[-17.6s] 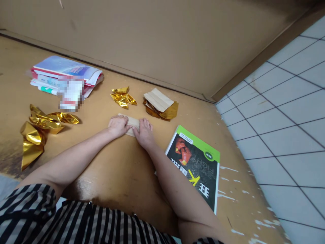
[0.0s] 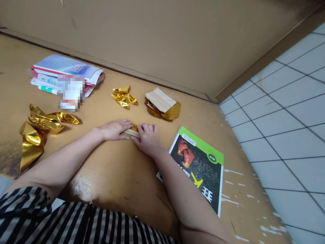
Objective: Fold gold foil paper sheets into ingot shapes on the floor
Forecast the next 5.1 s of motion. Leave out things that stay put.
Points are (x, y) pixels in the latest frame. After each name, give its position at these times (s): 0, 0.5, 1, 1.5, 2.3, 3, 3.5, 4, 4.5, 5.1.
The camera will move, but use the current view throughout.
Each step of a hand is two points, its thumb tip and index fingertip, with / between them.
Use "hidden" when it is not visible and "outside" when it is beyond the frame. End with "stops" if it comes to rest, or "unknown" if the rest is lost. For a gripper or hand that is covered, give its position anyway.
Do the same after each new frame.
gold foil paper sheet with tan backing: (133, 131) (132, 129) (132, 129) (132, 128) (127, 131) (117, 133) (131, 123) (135, 121) stops
left hand: (128, 138)/(133, 127) (121, 133)/(127, 125) (119, 131)/(124, 124) (119, 129)/(123, 124) (118, 123)/(123, 124) (118, 118)/(122, 113) (123, 126)/(127, 118) (130, 135)/(134, 131) (128, 133)/(132, 130) (123, 126)/(123, 128)
right hand: (130, 136)/(135, 129) (131, 136)/(136, 129) (135, 136)/(139, 131) (136, 137)/(141, 132) (126, 145)/(132, 140) (118, 152)/(119, 135) (124, 140)/(130, 127) (129, 137)/(134, 126) (127, 138)/(132, 127) (126, 138)/(131, 127)

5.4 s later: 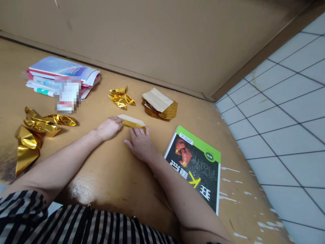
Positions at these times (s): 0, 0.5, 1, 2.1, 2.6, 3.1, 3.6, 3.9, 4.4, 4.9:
left hand: (120, 126)/(120, 129) (127, 133)/(129, 130) (128, 133)/(128, 128) (135, 140)/(136, 130) (135, 142)/(136, 131) (135, 141)/(137, 130) (135, 141)/(137, 130) (130, 136)/(130, 127) (119, 128)/(122, 125) (121, 125)/(121, 127)
right hand: (123, 139)/(128, 128) (124, 137)/(129, 127) (128, 133)/(135, 126) (134, 134)/(139, 126) (135, 135)/(139, 129) (134, 134)/(137, 129) stops

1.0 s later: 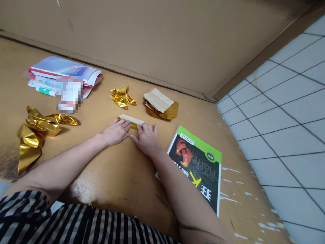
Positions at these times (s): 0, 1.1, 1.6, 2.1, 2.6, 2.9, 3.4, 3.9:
left hand: (129, 133)/(129, 127) (135, 140)/(137, 130) (136, 141)/(137, 131) (136, 141)/(138, 130) (136, 141)/(138, 130) (131, 136)/(131, 127) (120, 128)/(122, 125) (122, 125)/(122, 127)
right hand: (129, 133)/(136, 126) (135, 134)/(140, 126) (136, 135)/(140, 129) (135, 134)/(138, 129) stops

